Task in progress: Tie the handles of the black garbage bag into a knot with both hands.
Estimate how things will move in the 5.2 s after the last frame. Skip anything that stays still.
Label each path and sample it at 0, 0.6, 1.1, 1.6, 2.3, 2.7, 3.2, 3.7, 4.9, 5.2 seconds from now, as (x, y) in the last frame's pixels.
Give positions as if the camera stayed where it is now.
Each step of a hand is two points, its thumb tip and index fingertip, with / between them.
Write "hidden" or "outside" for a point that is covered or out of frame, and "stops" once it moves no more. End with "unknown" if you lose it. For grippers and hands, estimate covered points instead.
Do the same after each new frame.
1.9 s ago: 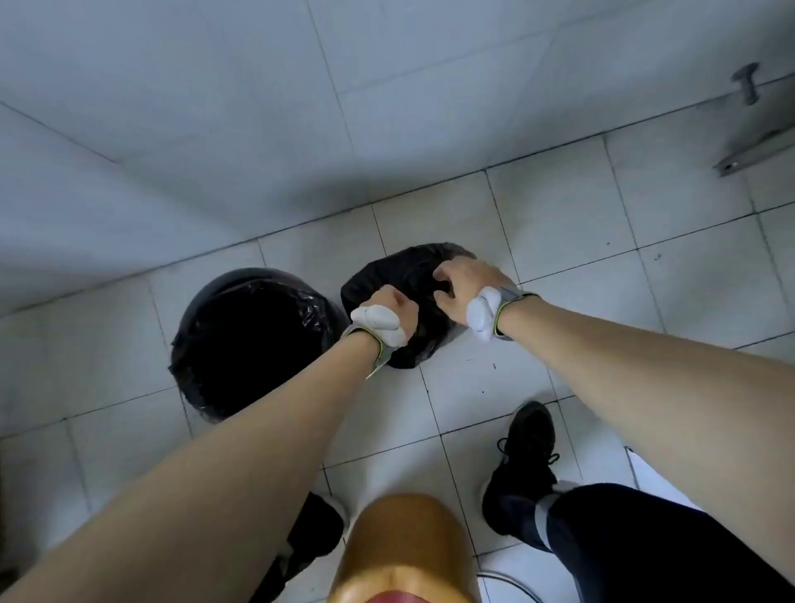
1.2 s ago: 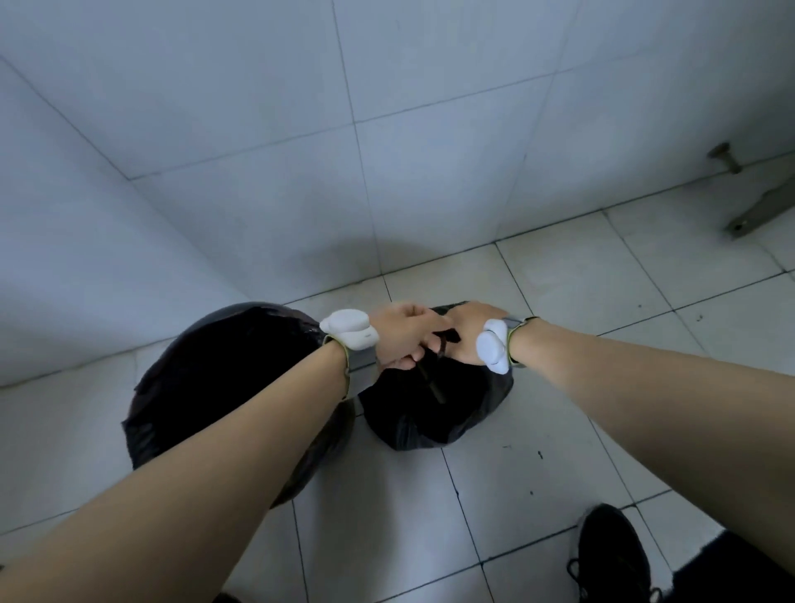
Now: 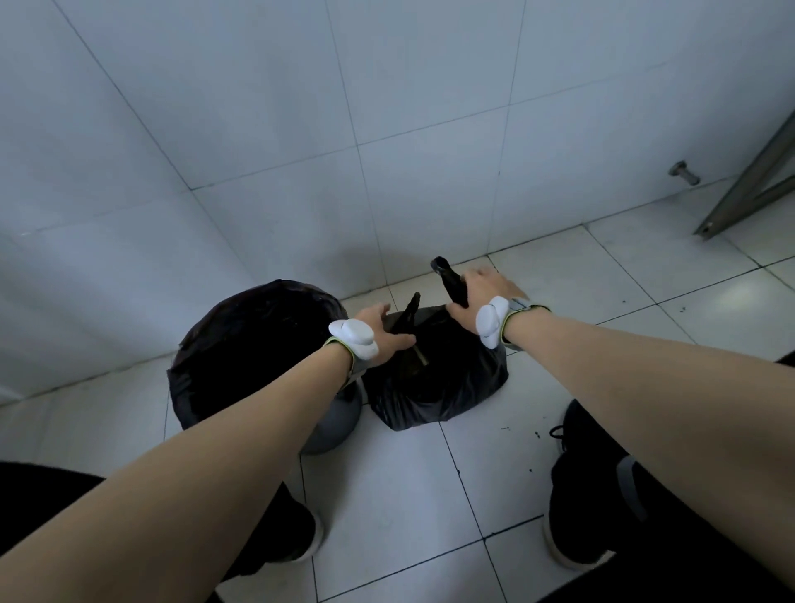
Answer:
left hand: (421, 337)/(386, 307) (399, 301)/(410, 312) (418, 311)/(386, 307) (419, 299)/(413, 304) (403, 297)/(414, 298) (403, 297)/(409, 299) (421, 321)/(426, 318) (415, 309)/(418, 310) (421, 354)/(420, 361) (396, 318)/(413, 321)
right hand: (453, 301)/(471, 292) (433, 293)/(439, 301) (426, 310)/(422, 304) (425, 319)/(422, 312) (422, 311)/(424, 321) (420, 316)/(417, 325) (430, 306)/(432, 312) (440, 291)/(444, 307) (444, 319)/(449, 326) (434, 290)/(425, 296)

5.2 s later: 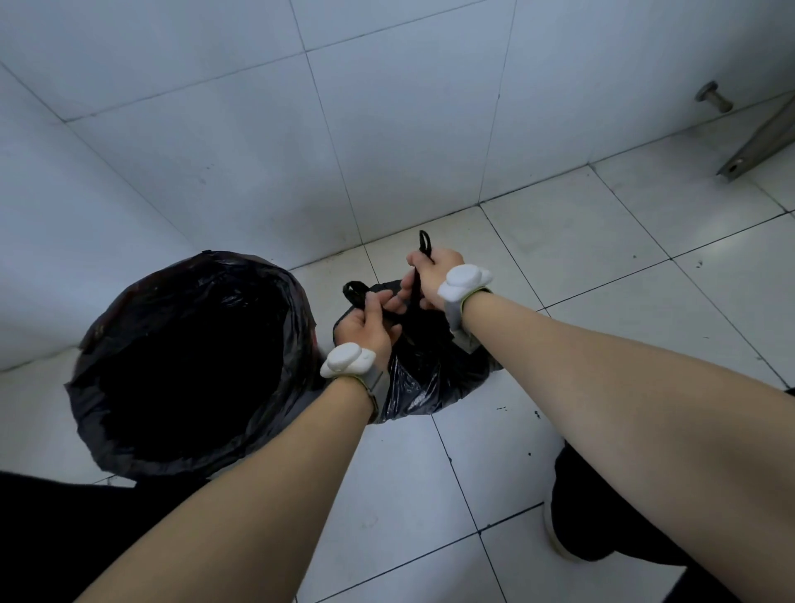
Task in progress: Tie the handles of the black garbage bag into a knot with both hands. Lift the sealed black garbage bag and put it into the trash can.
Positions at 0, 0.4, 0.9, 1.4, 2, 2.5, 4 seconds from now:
black garbage bag with handles: (422, 349) (423, 351) (436, 372) (440, 376) (443, 372) (433, 362) (432, 317)
left hand: (372, 295)/(394, 298) (372, 306)/(396, 317) (390, 340)/(409, 366) (397, 394)/(392, 382) (401, 323)/(401, 334) (397, 338)/(387, 357) (393, 297)/(376, 305)
right hand: (420, 255)/(408, 263) (415, 274)/(411, 282) (437, 290)/(429, 283) (441, 341)/(450, 327) (426, 294)/(435, 315) (439, 300)/(437, 300) (424, 285)/(456, 272)

